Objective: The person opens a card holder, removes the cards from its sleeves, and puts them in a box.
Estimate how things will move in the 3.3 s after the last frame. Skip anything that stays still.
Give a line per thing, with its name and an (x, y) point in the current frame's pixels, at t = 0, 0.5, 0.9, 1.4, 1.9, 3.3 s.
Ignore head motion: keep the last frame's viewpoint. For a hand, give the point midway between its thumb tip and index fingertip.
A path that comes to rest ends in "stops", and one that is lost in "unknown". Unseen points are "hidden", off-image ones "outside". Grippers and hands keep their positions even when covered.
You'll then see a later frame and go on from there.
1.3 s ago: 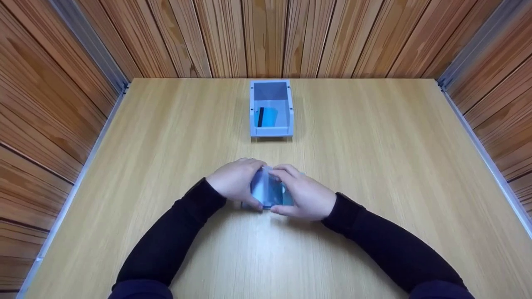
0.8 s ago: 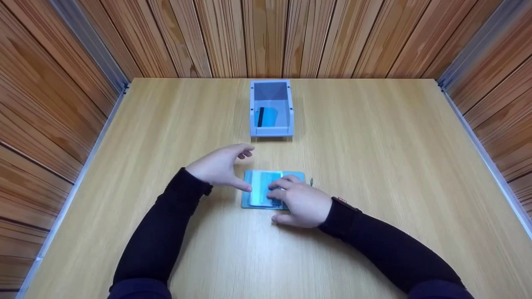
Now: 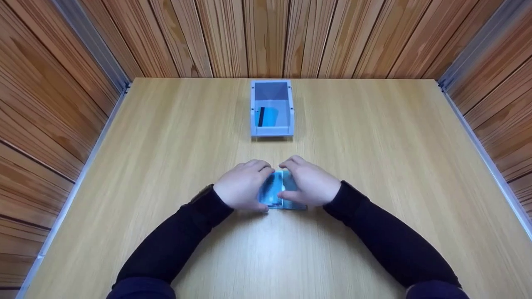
blue plastic card: (271, 189) (274, 187) (275, 188) (287, 183) (290, 183) (287, 100)
left hand: (275, 191) (275, 190) (274, 190) (272, 189) (268, 190) (261, 171)
right hand: (282, 182) (278, 189) (280, 191) (293, 185) (299, 178) (295, 94)

